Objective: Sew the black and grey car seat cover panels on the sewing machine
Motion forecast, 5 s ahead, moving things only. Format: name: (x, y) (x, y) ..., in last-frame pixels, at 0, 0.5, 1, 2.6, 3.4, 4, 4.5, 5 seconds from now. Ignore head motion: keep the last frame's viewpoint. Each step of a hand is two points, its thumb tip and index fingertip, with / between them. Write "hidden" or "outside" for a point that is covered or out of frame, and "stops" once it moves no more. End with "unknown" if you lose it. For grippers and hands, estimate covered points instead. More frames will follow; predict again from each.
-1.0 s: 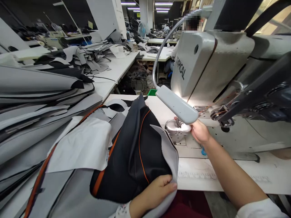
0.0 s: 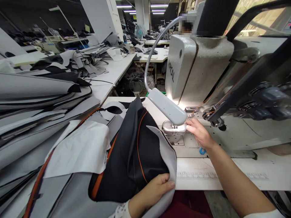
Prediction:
black and grey car seat cover with orange trim: (114, 160) (113, 163) (111, 164) (110, 166) (109, 179) (124, 171) (131, 160) (131, 159)
left hand: (176, 186)/(181, 188) (175, 185)/(180, 187) (175, 185)/(179, 187) (174, 184)/(179, 186) outside/(196, 200) (179, 145)/(176, 146) (179, 141)/(181, 141) (178, 135)/(181, 132)
right hand: (184, 126)/(180, 123) (182, 133)/(184, 120) (181, 128)/(180, 122) (179, 117)/(180, 117) (176, 168)/(172, 168) (199, 176)/(193, 175) (182, 120)/(183, 124) (194, 138)/(195, 128)

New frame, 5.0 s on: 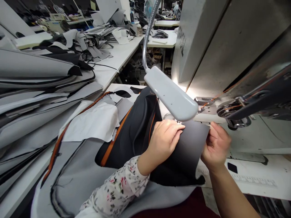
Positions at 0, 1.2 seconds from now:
left hand: (181, 130)/(184, 128) (174, 134)/(180, 127)
right hand: (198, 136)/(201, 125) (197, 126)/(189, 122)

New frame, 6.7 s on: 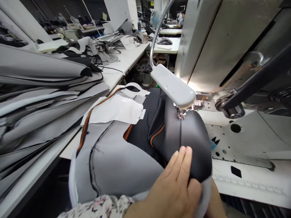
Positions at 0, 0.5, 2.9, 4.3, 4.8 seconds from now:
black and grey car seat cover with orange trim: (139, 145) (140, 140) (143, 127) hidden hidden
left hand: (196, 188)/(188, 187) (192, 174)/(193, 168) (203, 149)/(192, 146) unknown
right hand: (189, 170)/(188, 171) (193, 149)/(189, 157) (182, 142)/(180, 136) unknown

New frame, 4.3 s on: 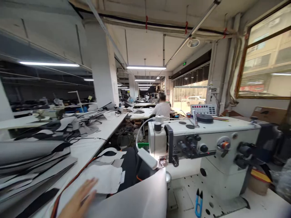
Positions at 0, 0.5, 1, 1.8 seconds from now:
black and grey car seat cover with orange trim: hidden hidden (129, 207) (134, 201)

